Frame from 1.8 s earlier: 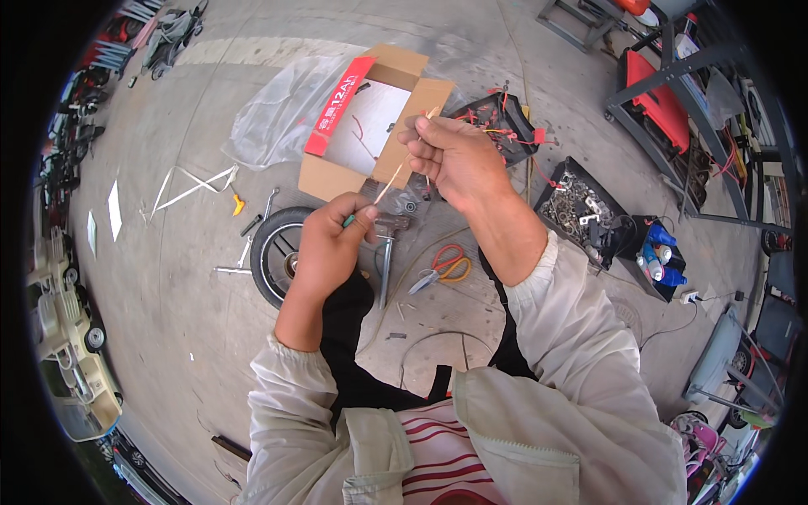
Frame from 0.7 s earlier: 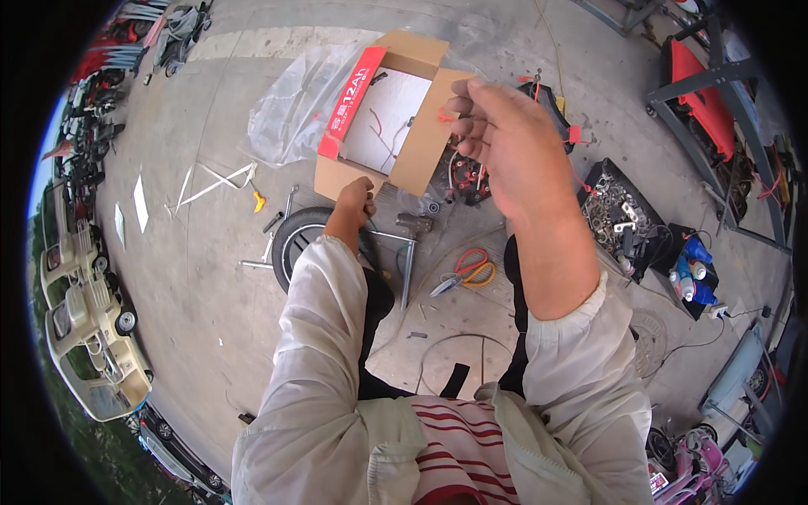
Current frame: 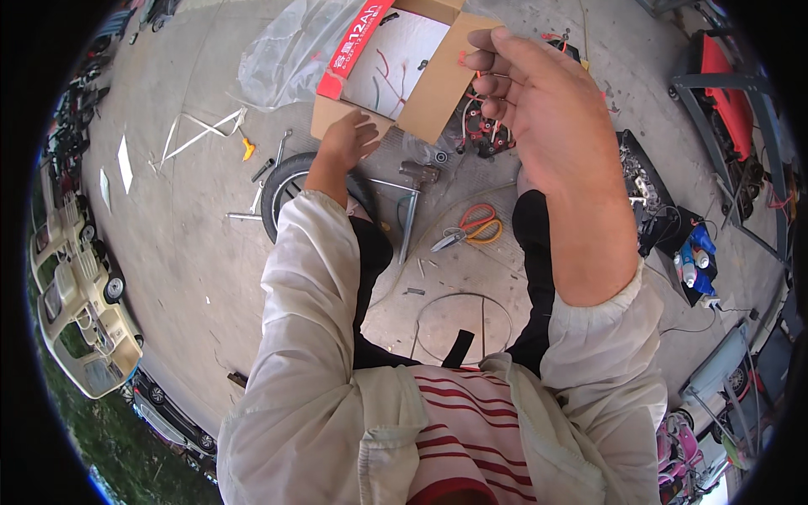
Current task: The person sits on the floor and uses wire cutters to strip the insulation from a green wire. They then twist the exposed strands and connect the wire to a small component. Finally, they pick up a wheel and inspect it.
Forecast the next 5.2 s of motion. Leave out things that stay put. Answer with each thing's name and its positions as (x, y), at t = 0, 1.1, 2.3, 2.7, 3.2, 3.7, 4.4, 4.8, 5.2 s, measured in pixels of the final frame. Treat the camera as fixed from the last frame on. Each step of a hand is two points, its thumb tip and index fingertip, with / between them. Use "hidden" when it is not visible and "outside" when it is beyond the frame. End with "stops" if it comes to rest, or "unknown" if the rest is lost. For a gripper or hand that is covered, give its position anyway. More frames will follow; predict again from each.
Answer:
scissors with orange and red handles: (467, 230) (463, 234) (530, 132) (499, 55) (492, 79) (393, 142) (382, 144) (364, 140) (365, 138)
short green wire: hidden (371, 148) (421, 171) (390, 97) (395, 123) (310, 88) (310, 96) (316, 106) (304, 110)
left hand: (359, 114)/(374, 120) (367, 155)/(370, 161) (413, 192)/(421, 167) (380, 121)/(392, 119) (387, 132)/(397, 120) (308, 113)/(320, 122) (304, 126)/(298, 137) (299, 131)/(306, 126) (290, 134)/(301, 129)
right hand: (504, 38)/(476, 47) (475, 230)/(474, 222) (435, 152)/(422, 138) (416, 66)/(422, 67) (414, 90)/(424, 88) (367, 191)/(431, 127) (382, 174)/(415, 142) (347, 186)/(400, 125) (358, 177)/(397, 129)

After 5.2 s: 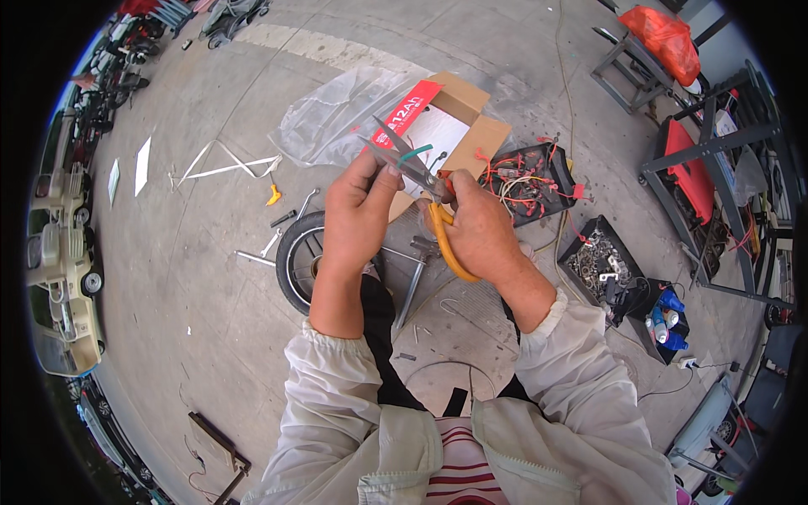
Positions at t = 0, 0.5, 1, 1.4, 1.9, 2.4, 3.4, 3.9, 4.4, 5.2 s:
scissors with orange and red handles: (433, 188) (434, 190) (429, 197) (431, 194) (432, 198) (433, 197) (425, 197) (424, 201) (425, 196) (434, 207)
short green wire: (408, 157) (406, 171) (405, 174) (402, 168) (402, 170) (405, 170) (399, 166) (398, 164) (398, 169) (390, 188)
left hand: (396, 168)/(400, 169) (392, 181)/(395, 170) (393, 186)/(397, 173) (388, 186)/(386, 178) (387, 186)/(388, 179) (388, 185)/(391, 184) (385, 180)/(389, 187) (388, 180)/(382, 180) (388, 183)/(396, 184) (422, 196)/(400, 201)
right hand: (422, 213)/(449, 189) (423, 211)/(453, 179) (418, 220)/(443, 192) (427, 216)/(451, 198) (422, 216)/(447, 194) (421, 215)/(446, 195) (416, 217)/(442, 200) (408, 218)/(435, 212) (410, 213)/(441, 192) (418, 230)/(429, 213)

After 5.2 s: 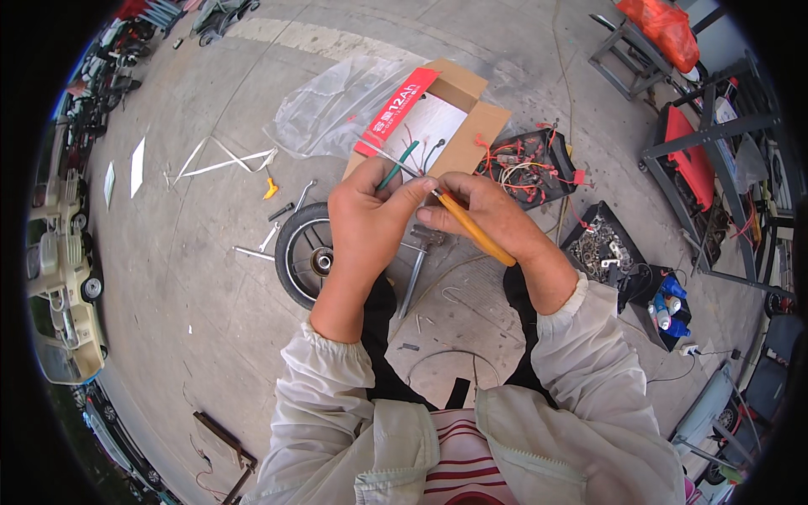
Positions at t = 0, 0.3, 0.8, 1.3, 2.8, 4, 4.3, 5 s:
scissors with orange and red handles: (437, 193) (439, 195) (441, 196) (449, 186) (466, 290) stops
short green wire: (391, 174) (397, 175) (402, 179) (412, 188) (439, 167) (432, 201) (430, 204) (433, 170)
left hand: (425, 182)/(402, 188) (428, 184)/(405, 199) (429, 186)/(415, 187) (440, 175)/(413, 202) (431, 167)/(439, 162) (421, 152)/(431, 153) (427, 159)/(433, 158) (432, 167)/(437, 174)
right hand: (421, 217)/(431, 199) (427, 220)/(435, 205) (432, 222)/(438, 203) (439, 204)/(454, 205) (445, 150)/(440, 150) (448, 165)/(440, 133) (448, 164)/(448, 147) (443, 163)/(449, 156)

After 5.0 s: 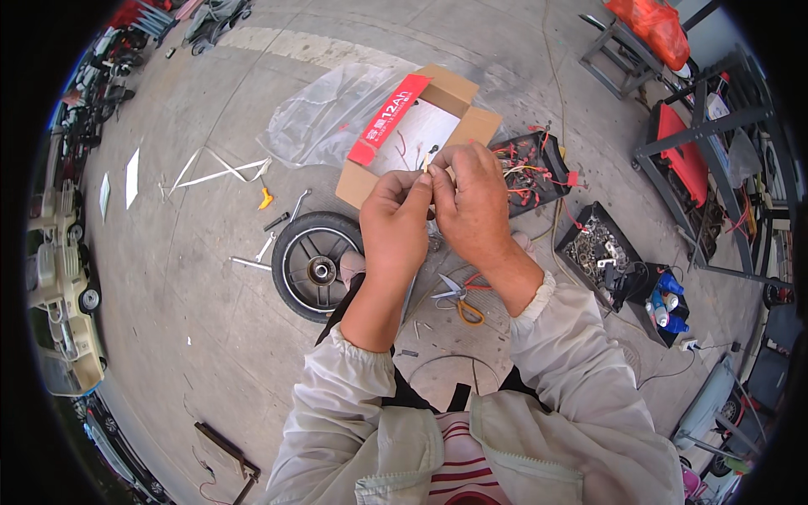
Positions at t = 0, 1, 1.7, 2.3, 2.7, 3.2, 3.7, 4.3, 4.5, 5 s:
short green wire: (427, 179) (430, 157) (436, 126) (403, 223) (360, 420) (371, 449) (381, 471) (354, 456) (347, 442) (369, 440)
left hand: (426, 176)/(431, 183) (428, 160)/(435, 156) (427, 140)/(430, 129) (370, 153)/(397, 144) (384, 494)/(416, 474) outside outside outside outside outside/(391, 500)
right hand: (437, 171)/(442, 164) (435, 162)/(443, 148) (443, 130)/(452, 119) (404, 189)/(409, 166) outside/(451, 493) outside outside outside outside outside

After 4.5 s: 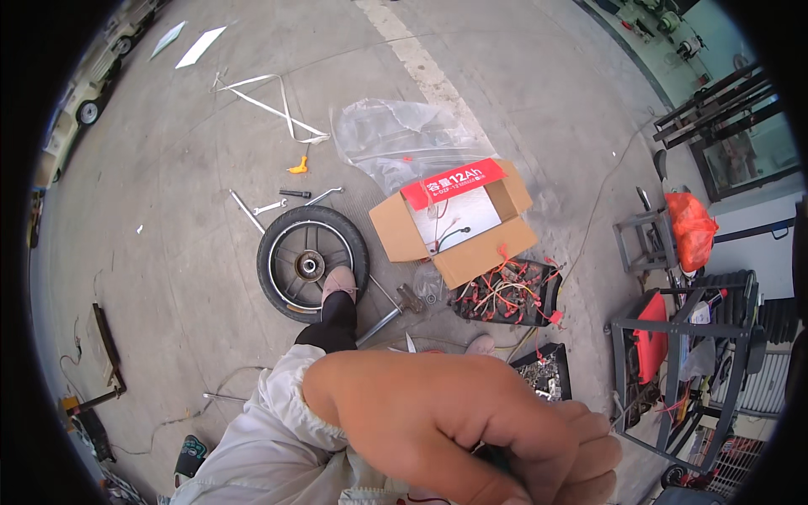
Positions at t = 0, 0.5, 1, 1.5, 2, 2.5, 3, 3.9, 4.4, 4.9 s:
short green wire: (499, 457) (515, 456) (487, 325) (468, 259) (474, 262) (485, 281) (491, 274) (511, 275) (505, 280) (517, 329)
left hand: outside (517, 503)/(527, 495) (520, 273)/(513, 277) (483, 217)/(489, 226) (490, 223)/(495, 235) (502, 236)/(512, 244) (506, 241)/(513, 246) (513, 277)/(509, 283) (501, 275)/(496, 288) (513, 328)/(502, 330)
right hand: outside outside outside/(558, 503) (551, 278)/(550, 273) (544, 255)/(538, 253) (534, 257)/(532, 254) (556, 250)/(551, 244) (542, 258)/(547, 255) (615, 276)/(616, 276) (546, 277)/(547, 274)

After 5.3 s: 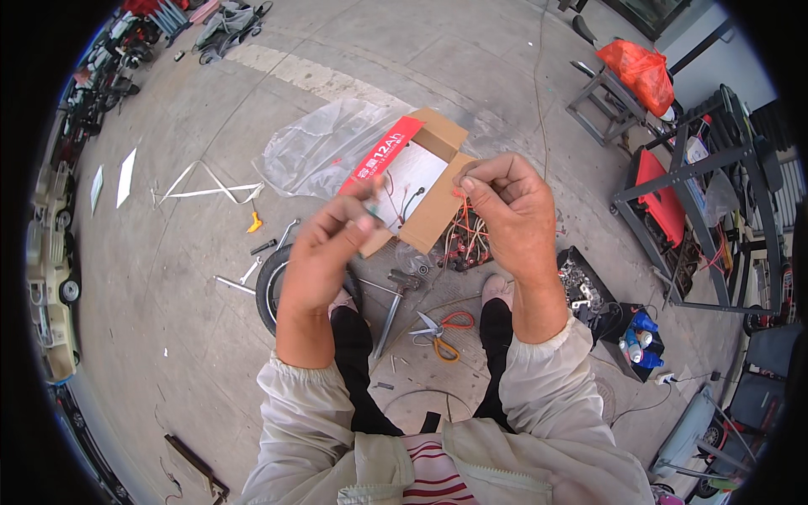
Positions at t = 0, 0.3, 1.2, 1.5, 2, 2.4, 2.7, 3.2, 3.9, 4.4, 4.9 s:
short green wire: (376, 222) (375, 246) (402, 250) (395, 242) (404, 229) (411, 245) (396, 259) (394, 258) (415, 284) (397, 252) (402, 253)
left hand: (373, 223)/(376, 229) (363, 207)/(393, 199) (391, 218)/(411, 224) (382, 204)/(402, 208) (400, 218)/(413, 221) (409, 230)/(419, 239) (386, 219)/(407, 231) (386, 211)/(409, 222) (418, 249)/(435, 256) (384, 207)/(400, 216) (404, 220)/(417, 232)
right hand: (464, 181)/(470, 179) (432, 202)/(440, 198) (442, 190)/(437, 166) (420, 215)/(410, 164) (430, 204)/(435, 199) (554, 152)/(555, 152) (448, 235)/(450, 228) (439, 222)/(440, 217) (431, 210)/(433, 200) (427, 218)/(415, 175) (435, 206)/(441, 201)

